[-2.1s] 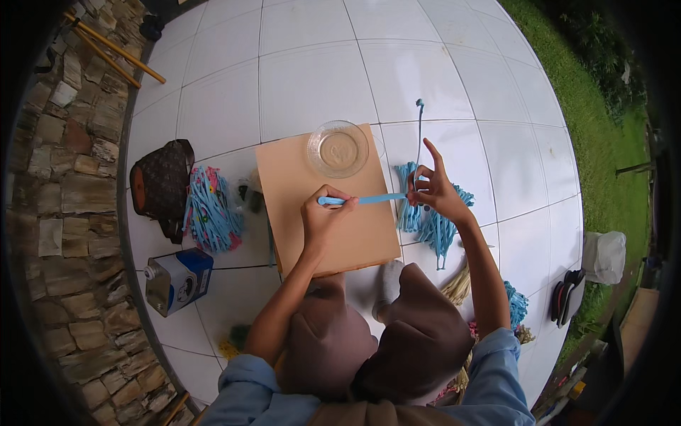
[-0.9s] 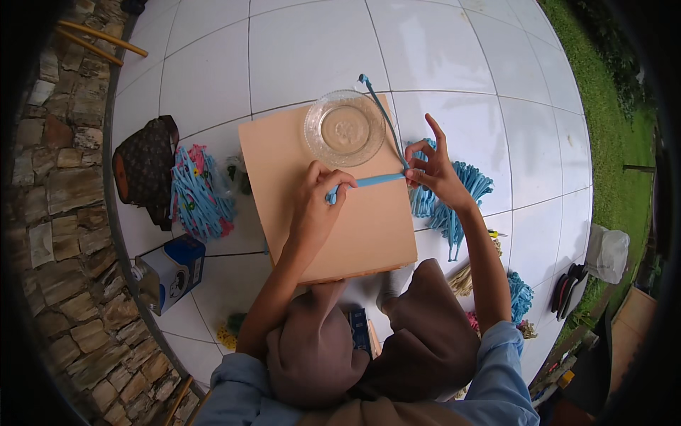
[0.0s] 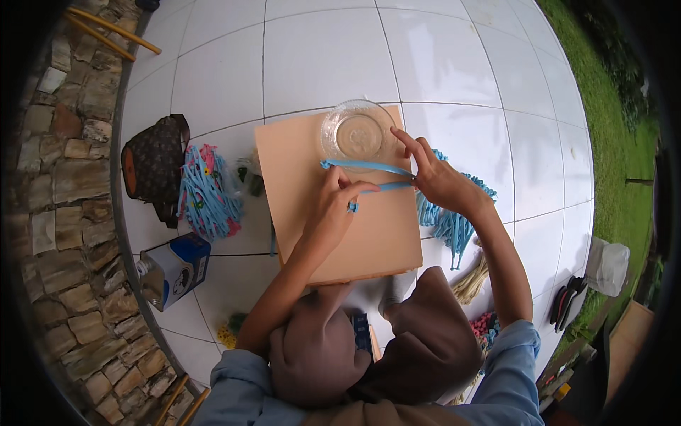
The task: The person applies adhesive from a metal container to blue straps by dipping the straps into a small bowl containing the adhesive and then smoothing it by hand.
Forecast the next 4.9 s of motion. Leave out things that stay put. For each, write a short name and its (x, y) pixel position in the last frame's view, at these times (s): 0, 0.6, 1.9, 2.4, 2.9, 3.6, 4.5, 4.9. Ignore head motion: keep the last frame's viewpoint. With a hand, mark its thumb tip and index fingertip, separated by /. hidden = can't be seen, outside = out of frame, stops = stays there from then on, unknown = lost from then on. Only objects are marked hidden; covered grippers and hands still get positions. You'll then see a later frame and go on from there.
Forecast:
pair of blue sandal straps: (394, 183) (395, 184) (403, 215) hidden (262, 258) (259, 224) hidden hidden
left hand: (347, 207)/(374, 190) (348, 206)/(374, 190) (355, 218)/(344, 216) (84, 297)/(74, 265) (242, 232)/(261, 221) (238, 192)/(241, 184) (456, 249)/(457, 244) (446, 245)/(435, 231)
right hand: (423, 175)/(390, 139) (413, 183)/(386, 143) (441, 221)/(465, 184) unknown

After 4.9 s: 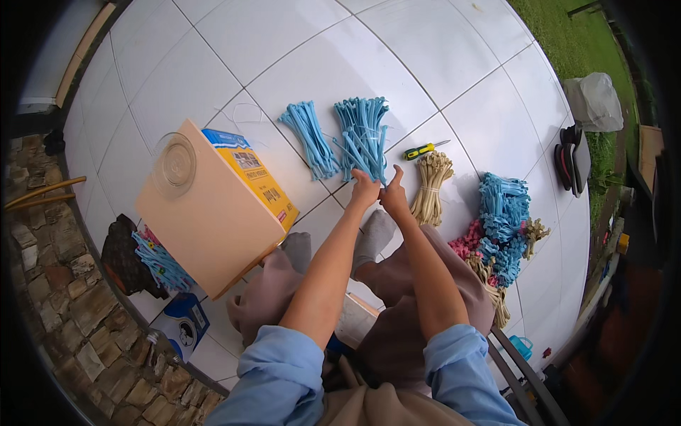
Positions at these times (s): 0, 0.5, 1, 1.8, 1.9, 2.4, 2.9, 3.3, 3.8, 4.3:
pair of blue sandal straps: (367, 162) (343, 90) (408, 141) (394, 210) (387, 223) (407, 198) (302, 167) (238, 174) (244, 177) (241, 170)
left hand: (379, 180)/(361, 172) (353, 99)/(362, 102) (383, 167)/(373, 152) (384, 202)/(376, 212) (380, 203)/(377, 231) (311, 102)/(345, 153) (210, 113)/(269, 78) (129, 198)/(151, 171) (209, 213)/(205, 209) (221, 213)/(220, 196)
right hand: (377, 190)/(394, 167) (373, 172)/(419, 112) (430, 128)/(510, 91) (399, 225)/(479, 87) (425, 238)/(462, 93) (470, 119)/(504, 97) (332, 186)/(354, 103) (288, 125)/(322, 56) (260, 166)/(252, 93) (254, 160)/(237, 94)

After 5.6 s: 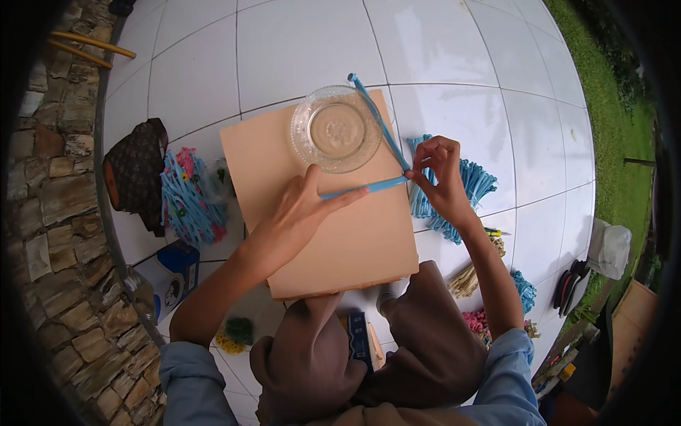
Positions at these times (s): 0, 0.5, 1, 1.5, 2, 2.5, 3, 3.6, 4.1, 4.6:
pair of blue sandal straps: (396, 181) (393, 182) (394, 182) (524, 264) (514, 414) (503, 300) (506, 284) (559, 339) (417, 197) (459, 251)
left hand: (325, 221)/(363, 193) (327, 221)/(365, 195) (333, 215)/(360, 196) (360, 252)/(422, 235) (534, 409)/(538, 423) (489, 298)/(484, 277) (495, 311)/(481, 293) (510, 322)/(481, 312) (359, 192)/(333, 179) (465, 305)/(451, 199)
right hand: (407, 174)/(427, 133) (420, 186)/(385, 185) (410, 177)/(421, 155) (539, 265)/(586, 224) unknown

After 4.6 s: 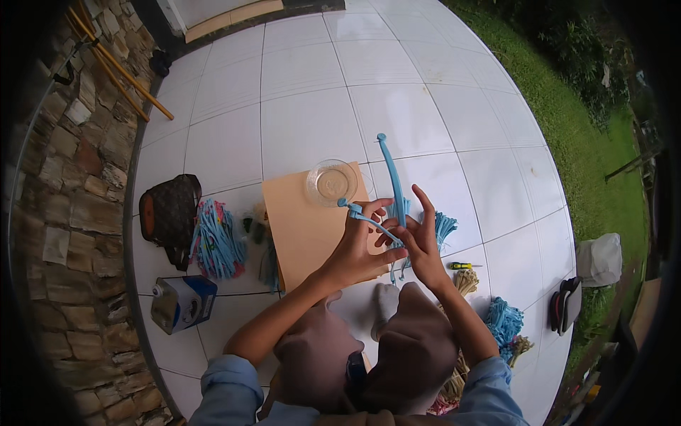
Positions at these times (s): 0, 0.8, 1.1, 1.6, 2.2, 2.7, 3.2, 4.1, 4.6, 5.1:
pair of blue sandal straps: (395, 226) (418, 237) (438, 221) (435, 238) (441, 228) (437, 241) (384, 215) (363, 216) stops
left hand: (404, 253)/(385, 200) (365, 200)/(344, 185) (365, 216)/(364, 202) (440, 208)/(430, 162) (442, 231)/(433, 209) (426, 220)/(432, 191) (364, 220)/(365, 221) (332, 229)/(338, 219) (333, 230)/(341, 219) (334, 228)/(344, 217)
right hand: (400, 226)/(414, 188) (437, 236)/(456, 206) (457, 206)/(473, 174) (424, 240)/(422, 200) (452, 237)/(463, 197) (431, 245)/(447, 192) (391, 229)/(389, 198) (367, 223)/(376, 206) (368, 228)/(379, 211) (372, 230)/(378, 217)

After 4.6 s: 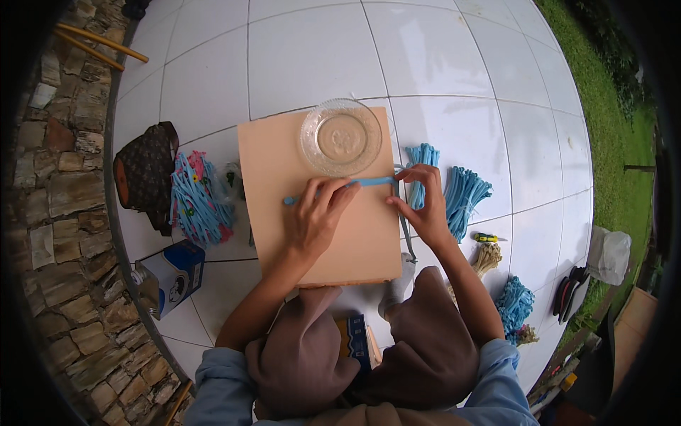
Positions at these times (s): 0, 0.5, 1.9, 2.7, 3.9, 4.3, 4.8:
pair of blue sandal straps: (385, 181) (386, 182) (387, 182) (406, 283) (348, 260) (284, 337) (239, 232)
left hand: (343, 199)/(354, 184) (344, 196)/(359, 183) (344, 203)/(358, 182) (343, 205)/(352, 187) (292, 235)/(268, 221) (269, 353)/(291, 303) (249, 248)/(255, 243)
right hand: (390, 197)/(409, 176) (396, 200)/(407, 184) (407, 186)/(409, 168) (463, 265)/(472, 249) (389, 238)/(386, 212) (294, 346)/(263, 321) (247, 239)/(261, 210)

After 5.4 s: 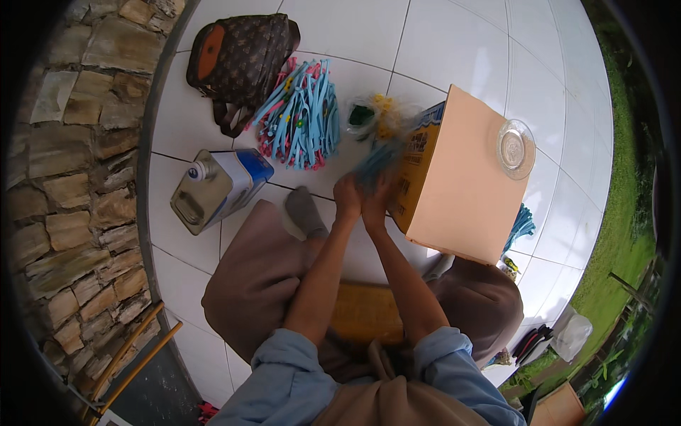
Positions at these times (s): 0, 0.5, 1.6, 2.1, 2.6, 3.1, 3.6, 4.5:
pair of blue sandal straps: hidden hidden hidden (479, 209) (546, 234) (566, 270) (577, 276) (570, 333)
left hand: (358, 182)/(356, 170) (450, 171)/(451, 163) (469, 231)/(471, 224) (477, 223)/(473, 220) (552, 232)/(548, 231) (563, 271)/(576, 261) (570, 263)/(585, 256) (552, 312)/(548, 304)
right hand: (368, 186)/(384, 168) (456, 229)/(470, 219) (478, 247)/(477, 240) (473, 219)/(482, 219) (561, 231)/(563, 229) (576, 275)/(583, 267) (583, 263)/(584, 251) (582, 336)/(585, 321)

